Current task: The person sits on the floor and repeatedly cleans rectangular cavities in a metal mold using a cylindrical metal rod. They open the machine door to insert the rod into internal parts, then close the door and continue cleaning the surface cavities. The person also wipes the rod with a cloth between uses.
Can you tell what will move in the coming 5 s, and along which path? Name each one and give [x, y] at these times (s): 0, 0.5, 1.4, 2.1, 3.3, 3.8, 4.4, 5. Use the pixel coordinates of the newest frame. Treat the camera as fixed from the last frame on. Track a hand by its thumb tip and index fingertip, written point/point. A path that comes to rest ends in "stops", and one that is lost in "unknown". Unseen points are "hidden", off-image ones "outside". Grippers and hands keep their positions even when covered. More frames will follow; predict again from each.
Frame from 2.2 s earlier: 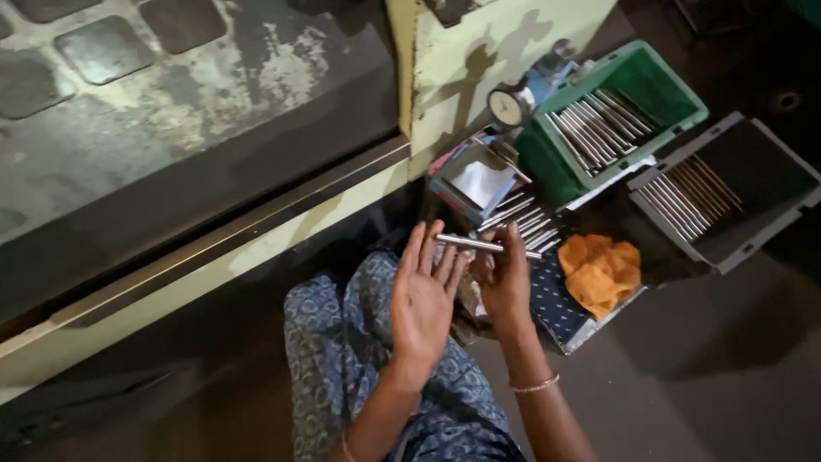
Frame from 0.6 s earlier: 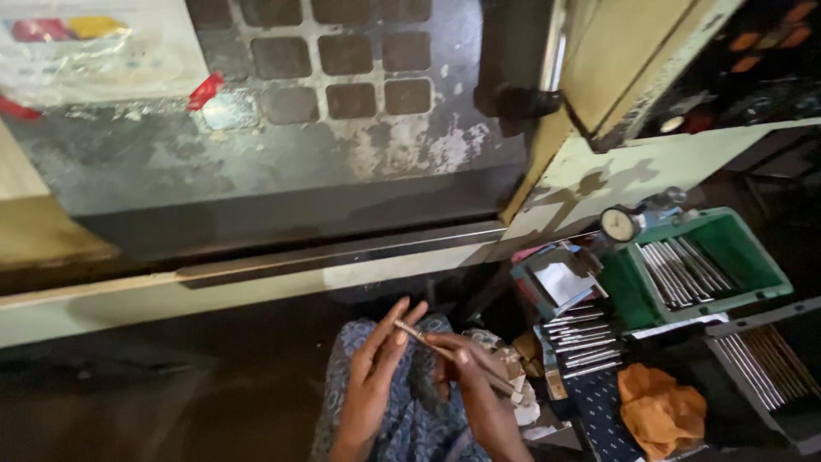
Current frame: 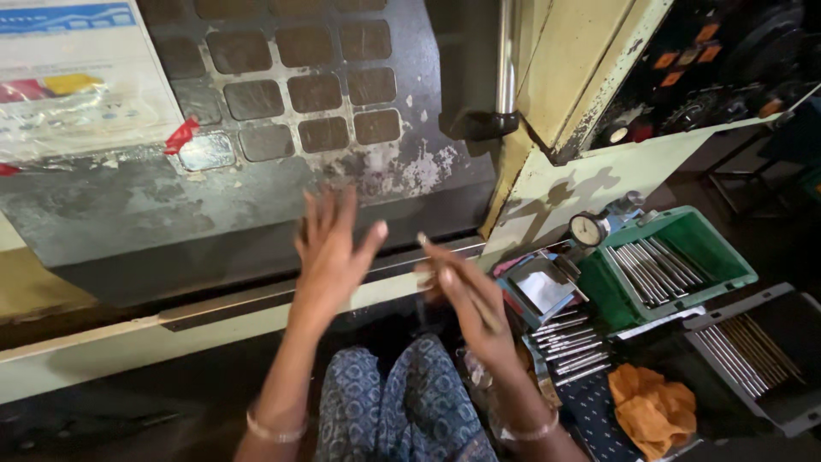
cylindrical metal rod: [462, 285] [418, 133] [381, 102] [380, 98] stops
left hand: [383, 226]/[349, 188] [336, 112]/[295, 68] [330, 116]/[299, 80] [338, 105]/[292, 61] [336, 100]/[285, 56] [338, 105]/[292, 60] [336, 102]/[295, 60] [333, 102]/[299, 61]
right hand: [449, 274]/[431, 246] [405, 124]/[411, 93] [369, 97]/[366, 65] [368, 90]/[363, 59] [361, 83]/[355, 49] stops

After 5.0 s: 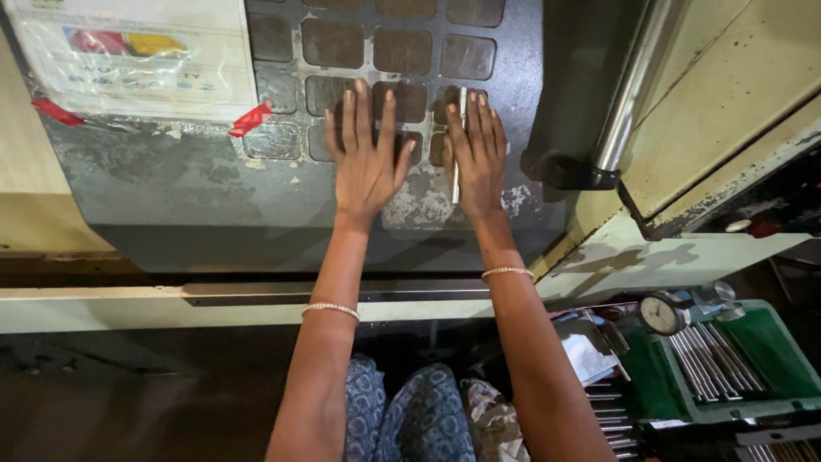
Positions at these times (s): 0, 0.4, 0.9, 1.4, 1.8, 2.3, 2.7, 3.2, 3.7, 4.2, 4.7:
left hand: [412, 141]/[389, 95] [409, 139]/[387, 95] [409, 137]/[382, 89] [413, 139]/[385, 91] [412, 139]/[387, 91] [411, 138]/[387, 91] [414, 136]/[388, 89] [413, 133]/[388, 87] [419, 134]/[399, 81] [423, 110]/[383, 56] [410, 109]/[380, 67]

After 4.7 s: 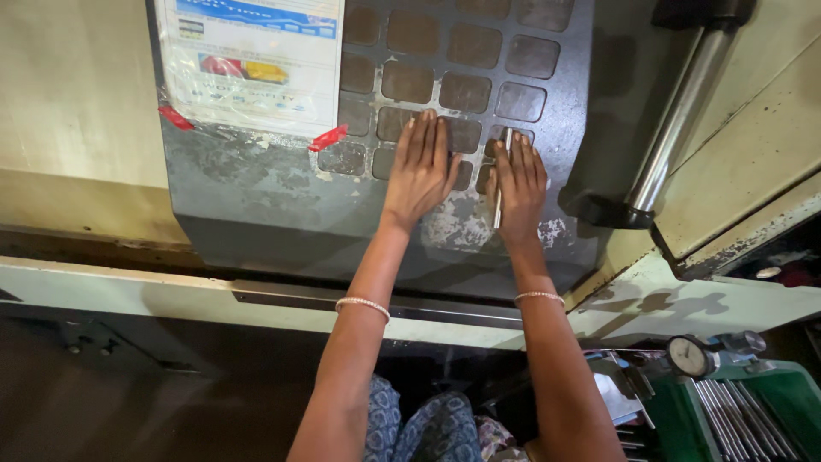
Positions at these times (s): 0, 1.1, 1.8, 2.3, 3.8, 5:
cylindrical metal rod: [503, 178] [505, 181] [496, 177] [493, 175] [483, 180] [506, 183]
left hand: [461, 151]/[439, 113] [446, 165]/[427, 120] [429, 157]/[422, 119] [427, 156]/[419, 117] [418, 152]/[411, 113] [416, 149]/[408, 112]
right hand: [494, 166]/[500, 139] [481, 163]/[512, 132] [486, 161]/[498, 135] [482, 159]/[504, 133] [469, 162]/[483, 151] [501, 162]/[511, 155]

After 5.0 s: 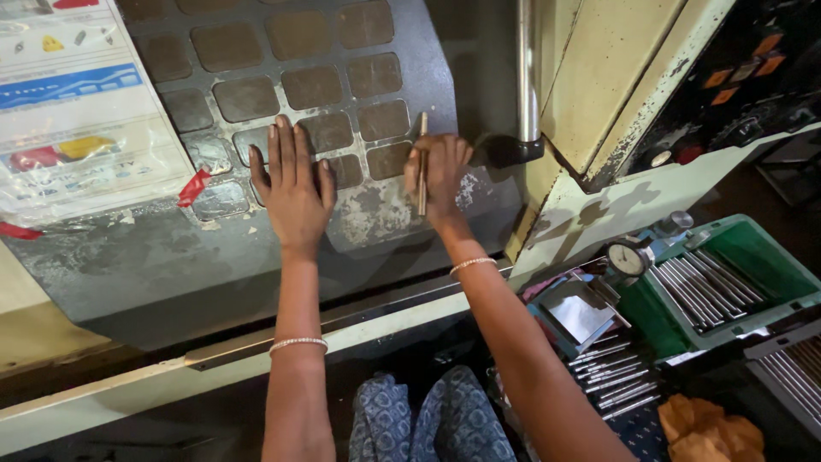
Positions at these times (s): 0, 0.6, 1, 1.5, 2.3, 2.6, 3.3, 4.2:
cylindrical metal rod: [423, 164] [430, 150] [398, 178] [505, 290] [552, 314] [550, 315] [540, 314] [536, 311]
left hand: [321, 162]/[296, 128] [318, 162]/[295, 125] [343, 174]/[340, 137] [417, 116]/[414, 98] [532, 90]/[504, 78] [532, 90]/[506, 80] [529, 89]/[504, 82] [524, 88]/[501, 82]
right hand: [410, 145]/[418, 134] [420, 132]/[430, 123] [386, 176]/[384, 155] [508, 271]/[497, 271] [557, 295]/[542, 299] [555, 298]/[540, 303] [542, 296]/[530, 301] [537, 293]/[525, 299]

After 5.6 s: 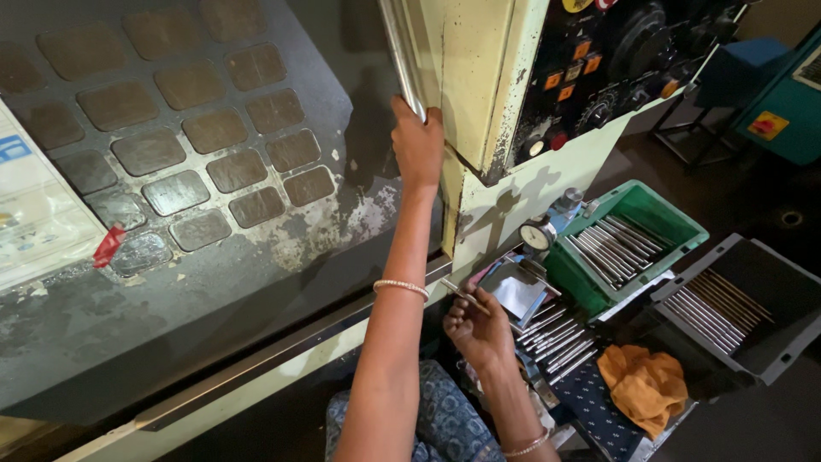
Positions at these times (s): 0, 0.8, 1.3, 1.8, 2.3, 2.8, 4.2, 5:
cylindrical metal rod: [481, 307] [476, 302] [470, 305] [472, 309] [473, 308] [468, 307] [472, 307] [461, 315]
left hand: [431, 109]/[407, 98] [423, 111]/[400, 104] [424, 114]/[399, 106] [424, 114]/[400, 107] [422, 112]/[403, 109] [422, 112]/[400, 107] [418, 112]/[398, 108] [412, 113]/[389, 107]
right hand: [480, 290]/[471, 291] [476, 287]/[467, 289] [470, 288]/[461, 291] [471, 292]/[460, 295] [473, 292]/[462, 292] [470, 287]/[453, 285] [484, 287]/[449, 279] [468, 297]/[439, 288]

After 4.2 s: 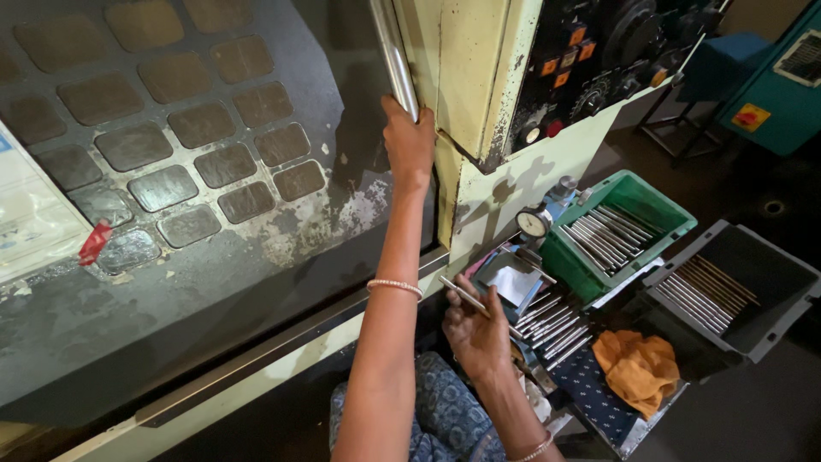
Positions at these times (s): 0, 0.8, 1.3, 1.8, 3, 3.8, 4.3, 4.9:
cylindrical metal rod: [482, 308] [469, 315] [463, 311] [460, 313] [457, 317] [471, 319] [477, 314] [480, 281]
left hand: [424, 107]/[402, 103] [418, 108]/[392, 102] [415, 114]/[382, 98] [413, 117]/[399, 106] [413, 117]/[397, 102] [414, 111]/[398, 101] [411, 111]/[390, 95] [366, 122]/[345, 109]
right hand: [494, 286]/[458, 279] [476, 297]/[446, 289] [470, 293]/[439, 284] [467, 295]/[438, 287] [460, 302]/[438, 295] [476, 302]/[449, 292] [480, 293]/[453, 287] [484, 264]/[457, 257]

